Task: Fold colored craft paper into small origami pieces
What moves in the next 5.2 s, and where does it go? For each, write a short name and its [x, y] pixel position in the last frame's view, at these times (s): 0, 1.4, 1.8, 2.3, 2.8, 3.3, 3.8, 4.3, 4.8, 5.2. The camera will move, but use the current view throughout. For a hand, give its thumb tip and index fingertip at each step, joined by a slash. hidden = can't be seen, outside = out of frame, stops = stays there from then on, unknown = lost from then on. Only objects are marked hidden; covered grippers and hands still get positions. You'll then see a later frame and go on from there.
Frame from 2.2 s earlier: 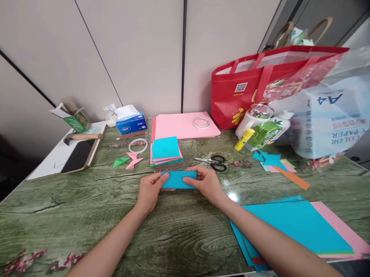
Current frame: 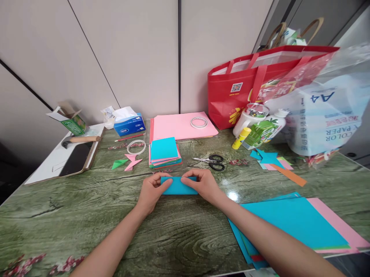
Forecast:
small blue paper square: [179, 185] [177, 183] [176, 184] [176, 185] [177, 191] [177, 195] [177, 181] stops
right hand: [182, 180]/[182, 182] [178, 188]/[182, 177] [183, 176]/[185, 178] [184, 177]/[185, 178] [182, 183]/[184, 180] [182, 189]/[179, 188] [184, 178]/[182, 176] stops

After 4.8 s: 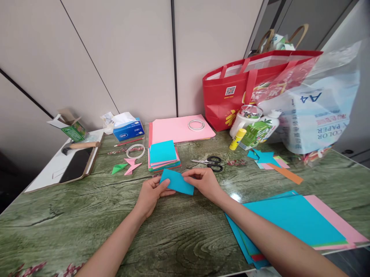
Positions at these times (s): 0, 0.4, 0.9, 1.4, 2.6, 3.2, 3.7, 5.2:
left hand: [171, 181]/[174, 179] [171, 181]/[174, 181] [172, 182]/[175, 182] [172, 181]/[175, 182] [184, 190]/[187, 198] [188, 193]/[188, 202] [190, 197]/[189, 203] [168, 182]/[171, 189]
right hand: [184, 179]/[182, 177] [184, 179]/[182, 178] [185, 178]/[183, 175] [184, 178]/[182, 175] [182, 178]/[180, 176] [182, 178]/[180, 175] [183, 177]/[181, 174] [178, 188]/[179, 174]

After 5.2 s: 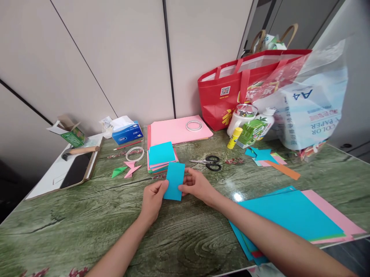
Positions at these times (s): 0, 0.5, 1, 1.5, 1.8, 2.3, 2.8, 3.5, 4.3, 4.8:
small blue paper square: [174, 182] [178, 179] [175, 186] [179, 198] [176, 193] [171, 186] [176, 194] [184, 177] [181, 183] [185, 188]
left hand: [168, 183]/[171, 190] [173, 184]/[176, 182] [169, 183]/[170, 183] [175, 190]/[176, 193] [172, 186]/[173, 189] [164, 181]/[165, 184] [169, 188]/[172, 189] [171, 187]/[167, 172] [167, 182]/[167, 186] [177, 195]/[174, 177]
right hand: [177, 188]/[177, 175] [179, 181]/[181, 180] [177, 191]/[176, 179] [180, 188]/[177, 191] [184, 184]/[182, 188] [186, 172]/[185, 175] [180, 186]/[178, 187] [189, 169]/[189, 164] [183, 181]/[183, 160] [180, 182]/[179, 176]

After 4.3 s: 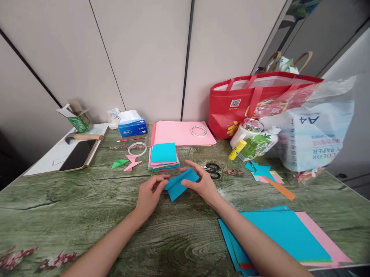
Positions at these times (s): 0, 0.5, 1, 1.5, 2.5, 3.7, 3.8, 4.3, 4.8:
small blue paper square: [181, 184] [184, 190] [174, 182] [171, 178] [172, 176] [174, 184] stops
left hand: [167, 181]/[167, 185] [176, 195]/[174, 177] [168, 181]/[171, 174] [167, 178]/[169, 172] [168, 181]/[170, 182] stops
right hand: [183, 182]/[185, 162] [180, 183]/[180, 177] [182, 184]/[180, 179] [182, 189]/[175, 183] [180, 181]/[180, 188] [179, 185]/[179, 179] stops

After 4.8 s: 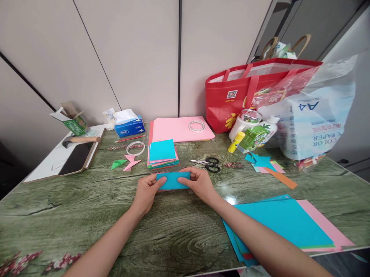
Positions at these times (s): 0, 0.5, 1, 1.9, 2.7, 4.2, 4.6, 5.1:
left hand: [168, 179]/[168, 180] [167, 179]/[169, 178] [167, 179]/[168, 171] [170, 183]/[170, 176] [171, 184]/[171, 179] [169, 182]/[169, 178] [170, 182]/[168, 176] [167, 180]/[166, 175]
right hand: [179, 180]/[179, 175] [179, 180]/[180, 176] [179, 181]/[180, 176] [178, 183]/[179, 178] [178, 184]/[179, 180] [176, 189]/[178, 176] [175, 192]/[178, 178] [177, 190]/[176, 180]

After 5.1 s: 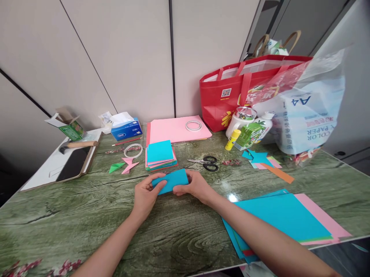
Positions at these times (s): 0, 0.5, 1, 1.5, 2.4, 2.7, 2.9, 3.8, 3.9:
small blue paper square: [171, 182] [168, 179] [171, 185] [175, 190] [177, 191] [177, 187] [177, 187] stops
left hand: [165, 181]/[164, 177] [163, 179]/[161, 175] [167, 184]/[166, 179] [170, 186]/[169, 179] [173, 188]/[172, 180] [173, 187]/[169, 173] [176, 191]/[173, 182] [174, 189]/[175, 187] [175, 191]/[176, 186]
right hand: [175, 191]/[174, 181] [177, 187]/[176, 180] [177, 183]/[180, 173] [178, 186]/[172, 186] [177, 187]/[172, 185] [178, 184]/[173, 181] [178, 183]/[173, 180] stops

